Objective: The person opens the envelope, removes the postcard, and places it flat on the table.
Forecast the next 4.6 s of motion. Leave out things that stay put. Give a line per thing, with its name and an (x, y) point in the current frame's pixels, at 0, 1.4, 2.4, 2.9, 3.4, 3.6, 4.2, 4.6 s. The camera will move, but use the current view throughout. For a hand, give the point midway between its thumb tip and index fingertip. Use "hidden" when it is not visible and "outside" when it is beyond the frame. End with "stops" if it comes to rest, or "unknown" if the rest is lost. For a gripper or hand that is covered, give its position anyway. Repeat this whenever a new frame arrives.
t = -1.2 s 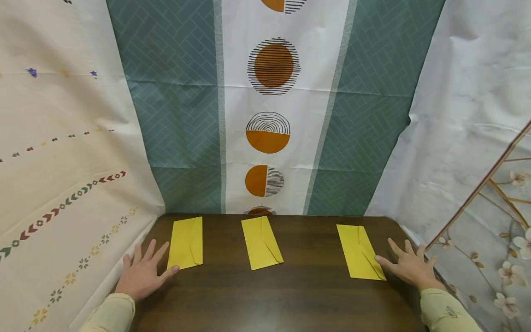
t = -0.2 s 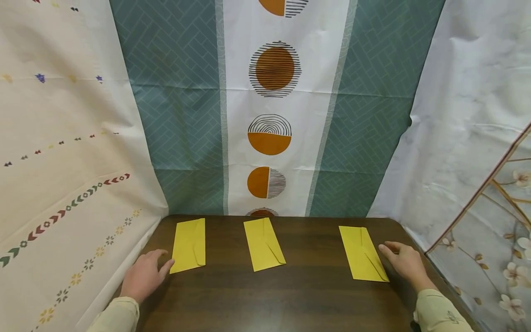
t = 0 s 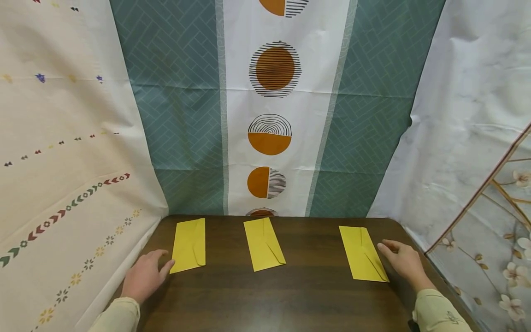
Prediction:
left hand: (167, 259) (170, 260) (178, 259) (179, 260) (181, 260) (182, 261) (183, 263) (184, 266)
right hand: (380, 244) (352, 236) (330, 239) (315, 242) (305, 242) (301, 243) (273, 245) (240, 261)

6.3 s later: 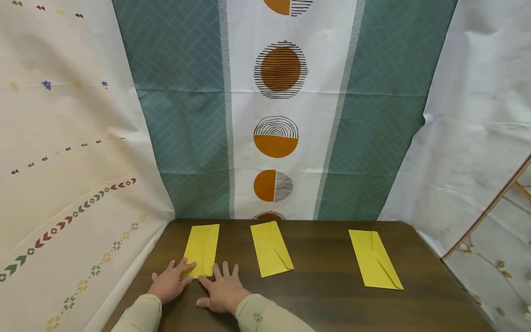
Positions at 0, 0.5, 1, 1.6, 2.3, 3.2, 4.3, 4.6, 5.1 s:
right hand: (192, 292) (191, 288) (193, 287) (196, 286) (201, 282) (209, 278) (213, 280) stops

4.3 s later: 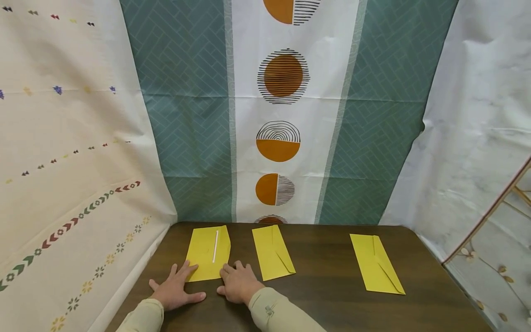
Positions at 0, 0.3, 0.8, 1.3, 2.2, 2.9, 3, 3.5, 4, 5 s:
left hand: (197, 280) (198, 272) (198, 268) stops
right hand: (215, 283) (215, 282) (215, 283) (216, 281) (216, 259) (215, 255) (214, 256) (219, 248) (215, 251) (213, 257)

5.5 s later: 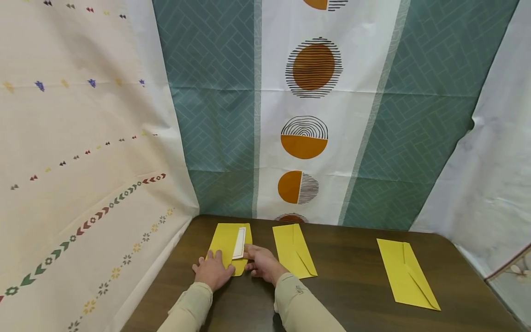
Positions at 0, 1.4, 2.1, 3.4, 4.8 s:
white postcard with red design: (239, 243) (241, 249) (246, 252) (257, 251) (256, 254)
right hand: (243, 248) (243, 259) (250, 266) (262, 265) (260, 268)

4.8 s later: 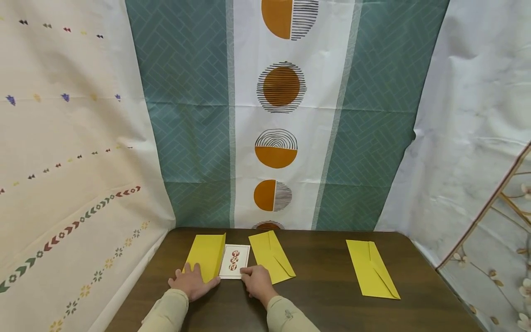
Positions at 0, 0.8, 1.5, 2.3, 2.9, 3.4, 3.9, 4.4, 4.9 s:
left hand: (205, 274) (211, 259) (268, 273) (266, 279) stops
right hand: (238, 275) (290, 259) (297, 261) (286, 270) (284, 269) (288, 268) (288, 268) (295, 266) (297, 265)

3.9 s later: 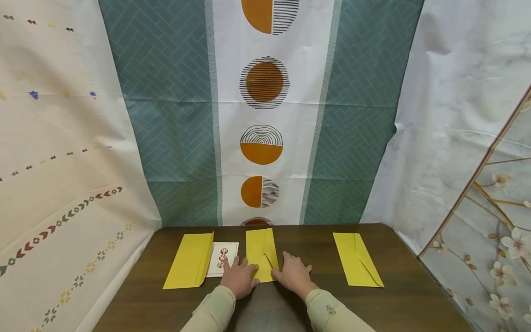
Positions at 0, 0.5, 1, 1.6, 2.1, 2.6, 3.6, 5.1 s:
left hand: (255, 275) (255, 275) (255, 275) (255, 275) (255, 275) (256, 276) (265, 268) (266, 265)

